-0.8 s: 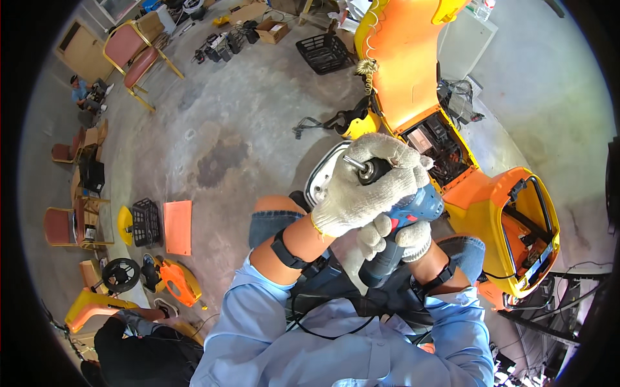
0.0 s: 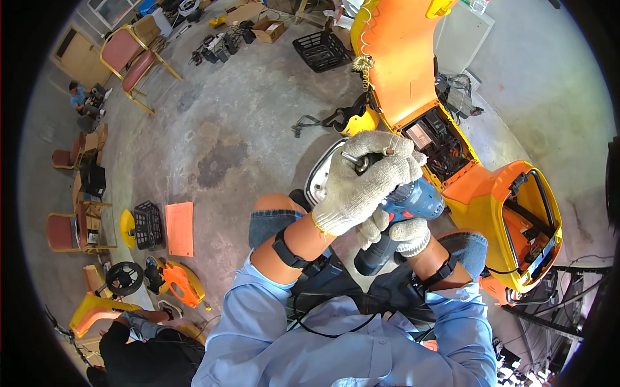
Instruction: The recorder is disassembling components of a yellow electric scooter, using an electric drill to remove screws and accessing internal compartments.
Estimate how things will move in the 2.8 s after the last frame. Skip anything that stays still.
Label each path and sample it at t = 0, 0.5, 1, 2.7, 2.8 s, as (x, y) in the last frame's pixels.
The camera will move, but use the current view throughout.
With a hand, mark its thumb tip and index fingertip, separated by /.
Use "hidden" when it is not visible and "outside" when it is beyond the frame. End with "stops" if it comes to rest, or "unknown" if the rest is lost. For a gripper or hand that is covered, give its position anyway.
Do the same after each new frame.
blue and black cordless drill: (403, 205) (400, 230) (399, 285) (490, 4) (491, 5)
left hand: (404, 162)/(404, 151) (424, 195)/(431, 191) (411, 289)/(425, 289) outside outside
right hand: (406, 235)/(384, 224) (415, 234)/(386, 231) (420, 243)/(385, 244) outside outside

